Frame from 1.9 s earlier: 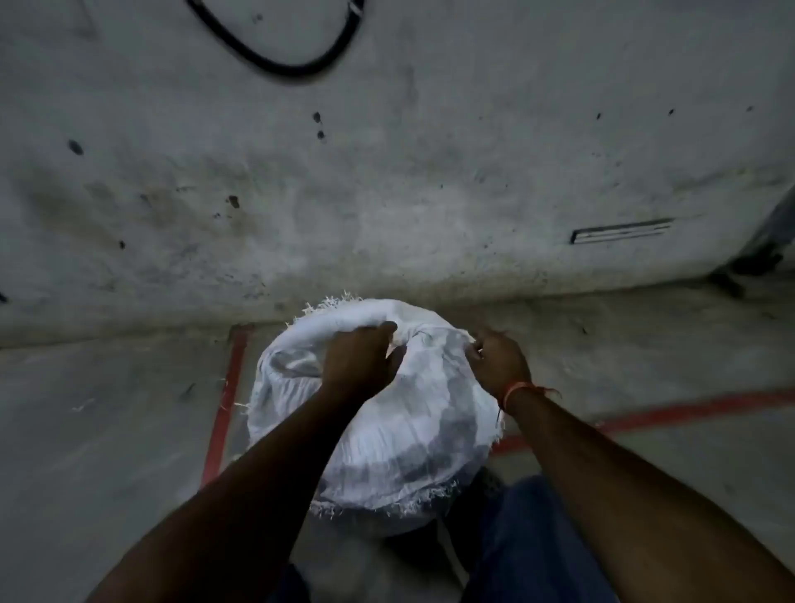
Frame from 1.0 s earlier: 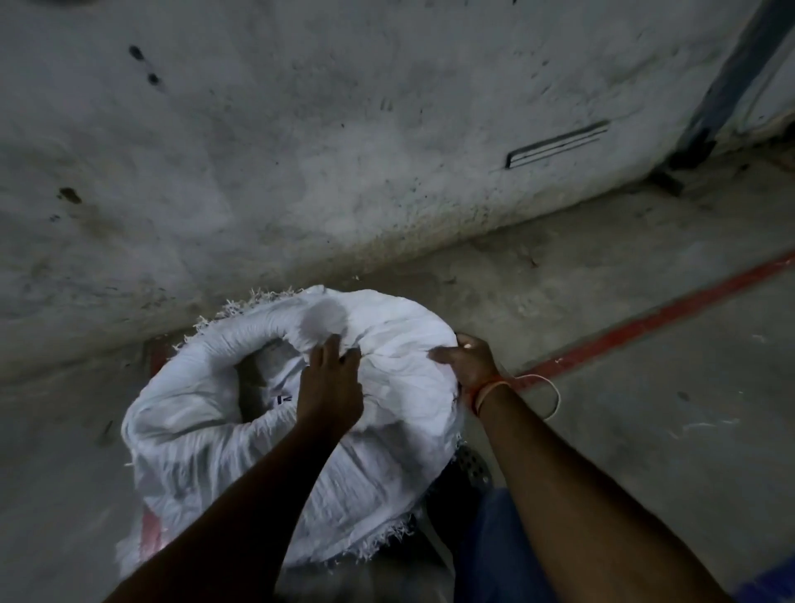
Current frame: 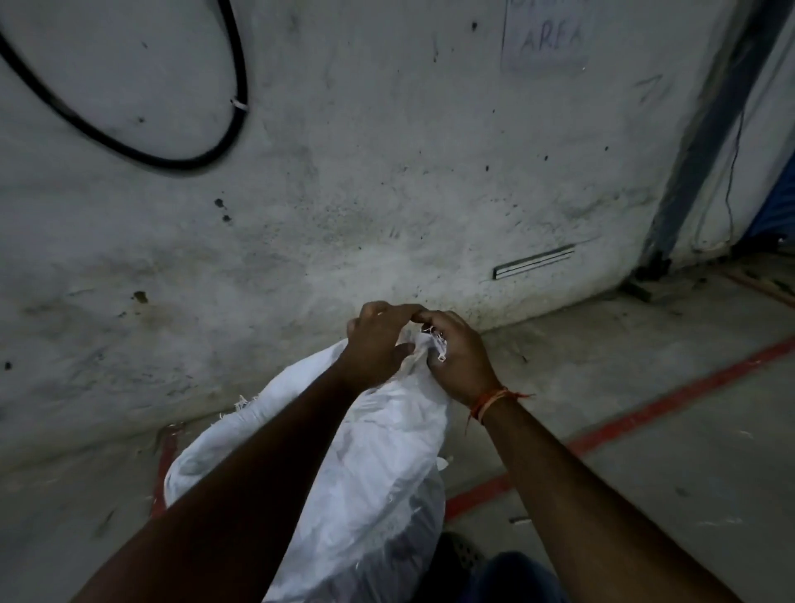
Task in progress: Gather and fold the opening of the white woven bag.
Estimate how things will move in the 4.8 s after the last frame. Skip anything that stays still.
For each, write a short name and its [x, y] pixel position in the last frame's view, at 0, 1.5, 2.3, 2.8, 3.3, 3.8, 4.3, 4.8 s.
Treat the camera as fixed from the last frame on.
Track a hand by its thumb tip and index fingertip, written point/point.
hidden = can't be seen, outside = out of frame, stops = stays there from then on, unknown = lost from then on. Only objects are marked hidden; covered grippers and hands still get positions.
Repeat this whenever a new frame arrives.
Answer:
white woven bag: [354, 479] [364, 475] [352, 477] [329, 490] [327, 493] [311, 509] [314, 509] [321, 518]
left hand: [410, 346]/[419, 308] [427, 322]/[439, 298] [375, 283]/[365, 310] [351, 351]/[352, 336] [336, 303]/[349, 308] [346, 366]/[331, 316] [281, 371]/[317, 356] [360, 443]/[352, 400]
right hand: [428, 346]/[417, 317] [471, 299]/[476, 295] [406, 322]/[399, 301] [409, 308]/[394, 304] [369, 319]/[365, 296] [369, 332]/[358, 313] [372, 321]/[364, 314] [385, 319]/[382, 311]

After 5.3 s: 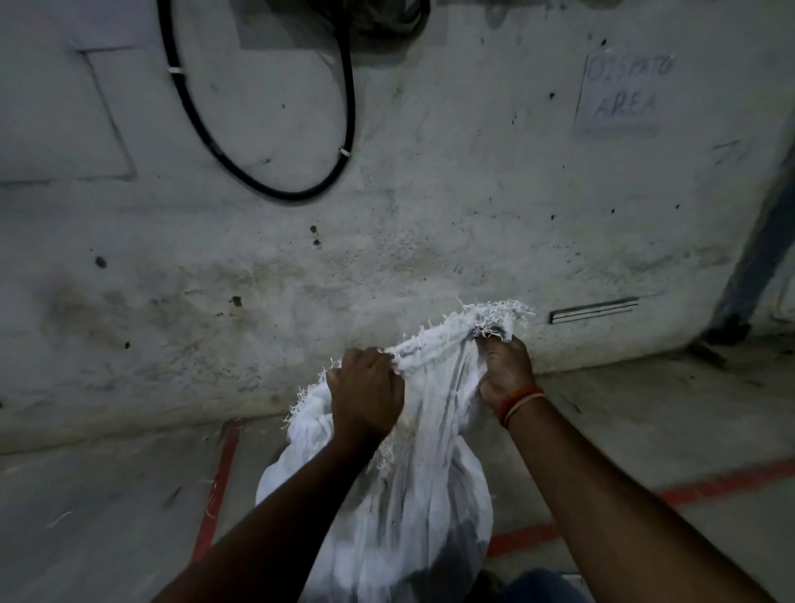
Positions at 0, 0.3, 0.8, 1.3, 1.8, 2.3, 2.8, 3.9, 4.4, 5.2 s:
white woven bag: [400, 485] [397, 466] [392, 467] [382, 474] [377, 471] [381, 471] [374, 473] [374, 503] [358, 502] [366, 496]
left hand: [392, 378]/[389, 378] [362, 317]/[364, 322] [386, 332]/[388, 331] [389, 367]/[383, 324] [368, 380]/[358, 385] [374, 352]/[358, 371] [372, 361]/[369, 340] [309, 429]/[314, 441] [252, 361]/[254, 365] [380, 403]/[384, 344]
right hand: [470, 337]/[472, 332] [472, 338]/[468, 329] [394, 345]/[396, 324] [414, 342]/[408, 330] [431, 353]/[427, 339] [406, 346]/[401, 331] [389, 359]/[386, 342] [413, 367]/[416, 350] [413, 369]/[426, 360] [416, 372]/[418, 363]

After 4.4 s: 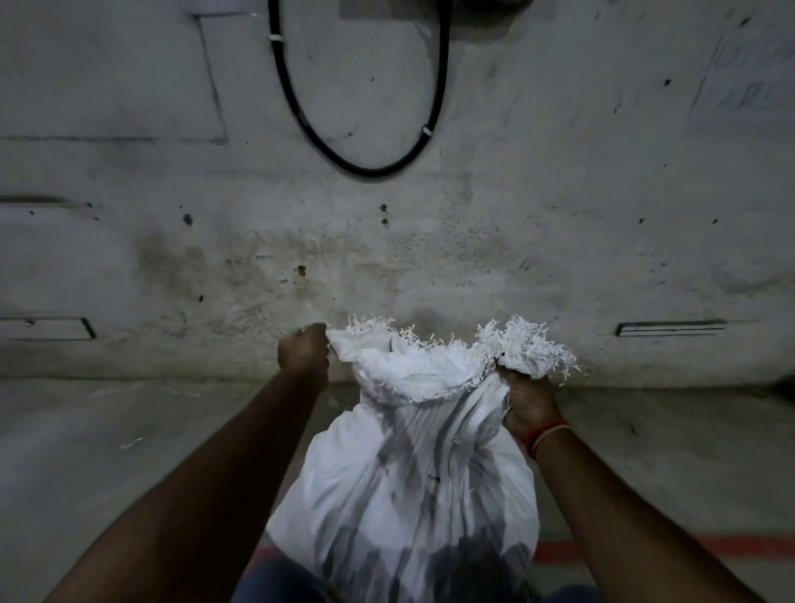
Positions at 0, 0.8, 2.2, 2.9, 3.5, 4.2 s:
white woven bag: [416, 485] [428, 482] [418, 433] [420, 419] stops
left hand: [327, 331]/[329, 335] [453, 392]/[463, 334] [432, 312]/[439, 293] [444, 311]/[438, 302] [418, 292]/[423, 290] [403, 338]/[394, 293]
right hand: [486, 363]/[496, 356] [493, 367]/[489, 357] [430, 327]/[431, 318] [430, 307]/[406, 313] [419, 323]/[425, 302] [446, 325]/[432, 322]

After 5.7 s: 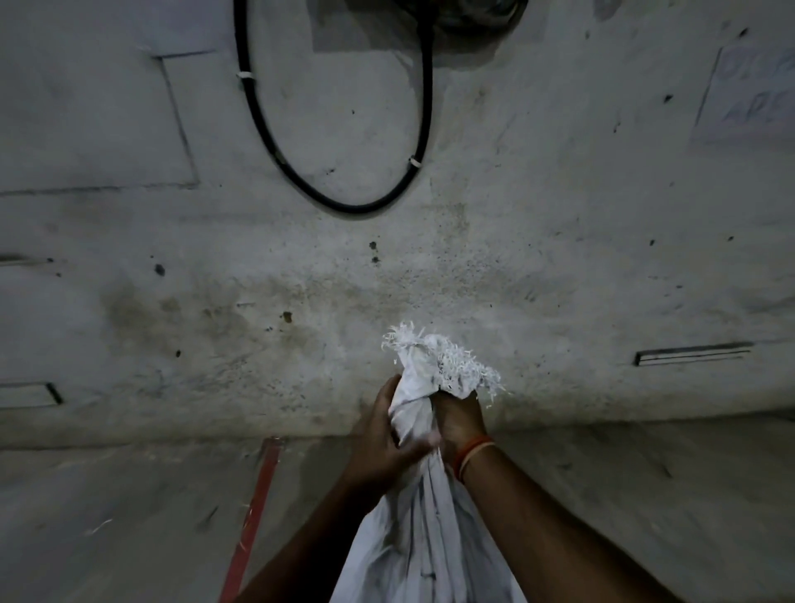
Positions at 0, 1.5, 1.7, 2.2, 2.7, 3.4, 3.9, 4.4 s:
white woven bag: [420, 522] [436, 544] [437, 551] [434, 545] [425, 557] [429, 563] [422, 551] [424, 548]
left hand: [439, 438]/[407, 379] [459, 415]/[449, 404] [460, 421]/[451, 404] [462, 534]/[421, 463] [450, 508]/[420, 468] [442, 489]/[428, 492] [446, 477]/[411, 474] [454, 484]/[441, 481]
right hand: [418, 378]/[421, 367] [419, 483]/[438, 437] [420, 477]/[431, 450] [419, 462]/[419, 449] [416, 465]/[416, 457] [425, 571]/[428, 479] [417, 528]/[428, 497] [420, 494]/[419, 494]

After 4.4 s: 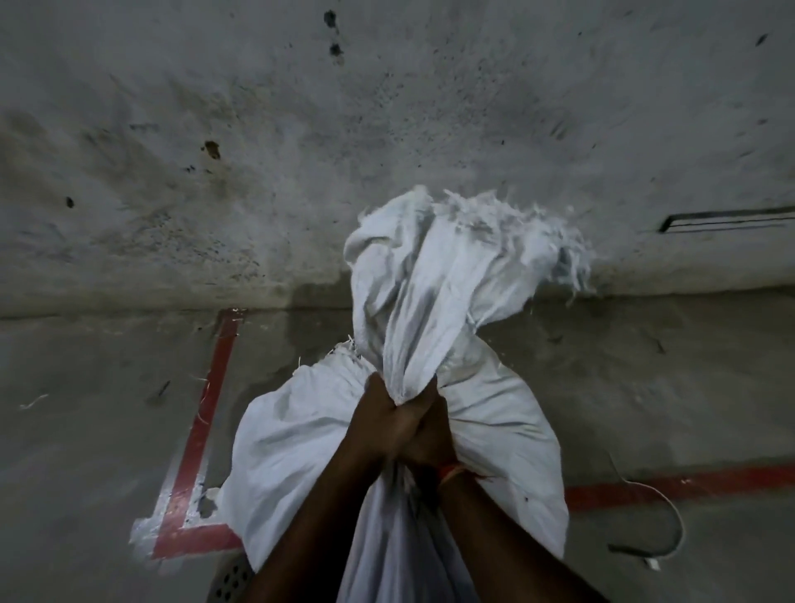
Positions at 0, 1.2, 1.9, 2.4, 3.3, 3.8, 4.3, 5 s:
white woven bag: [397, 441] [386, 454] [388, 452] [381, 451] [354, 420] stops
left hand: [444, 378]/[425, 370] [404, 392]/[374, 364] [379, 385]/[367, 393] [387, 395]/[352, 379] [505, 455]/[494, 419] [713, 525]/[682, 486] [664, 556]/[646, 536] [648, 574]/[629, 549]
right hand: [394, 385]/[393, 382] [368, 361]/[366, 371] [400, 422]/[392, 381] [397, 440]/[397, 407] [509, 450]/[492, 448] [742, 545]/[726, 513] [668, 582]/[682, 555] [649, 574]/[648, 563]

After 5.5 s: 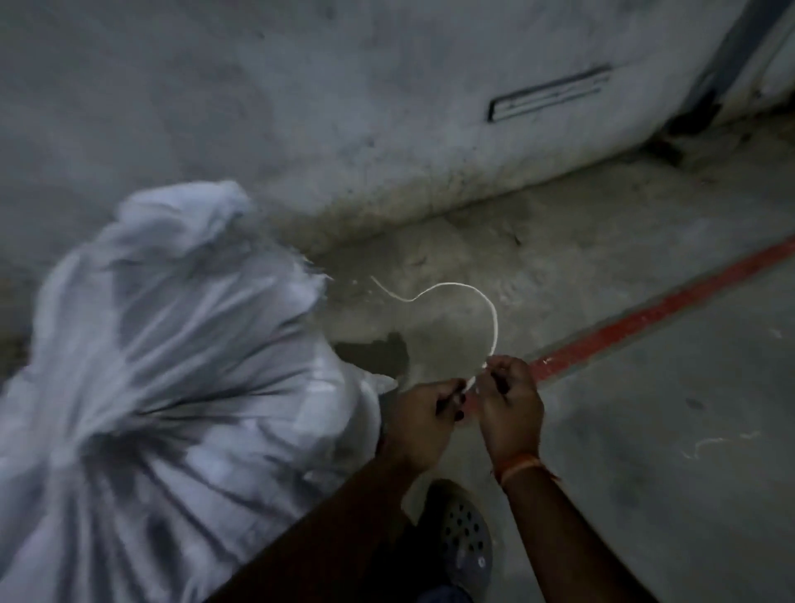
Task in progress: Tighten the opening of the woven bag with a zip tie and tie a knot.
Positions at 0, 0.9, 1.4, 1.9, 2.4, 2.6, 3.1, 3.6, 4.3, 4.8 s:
white woven bag: [174, 423] outside [124, 472] [55, 496] [64, 487] [60, 495] [103, 486] [86, 498] [92, 516] [55, 534]
white zip tie: [491, 308] [309, 272] [341, 234] [324, 300] hidden hidden hidden hidden [208, 431] [177, 417]
left hand: [470, 397]/[479, 399] [109, 437]/outside [110, 350]/[94, 356] [19, 354]/[41, 366] [49, 365]/[54, 359] [51, 342]/[86, 356] outside/[4, 419] [2, 488]/[21, 488] [63, 453]/[113, 439] [35, 465]/outside
right hand: [483, 376]/[487, 363] [271, 334]/[239, 359] [310, 318]/[303, 314] [297, 353]/[297, 354] [63, 409]/[41, 426] [25, 459]/[29, 407] [66, 421]/[88, 402] [67, 426]/[115, 405] [167, 472]/[117, 455] [133, 443]/[125, 423]

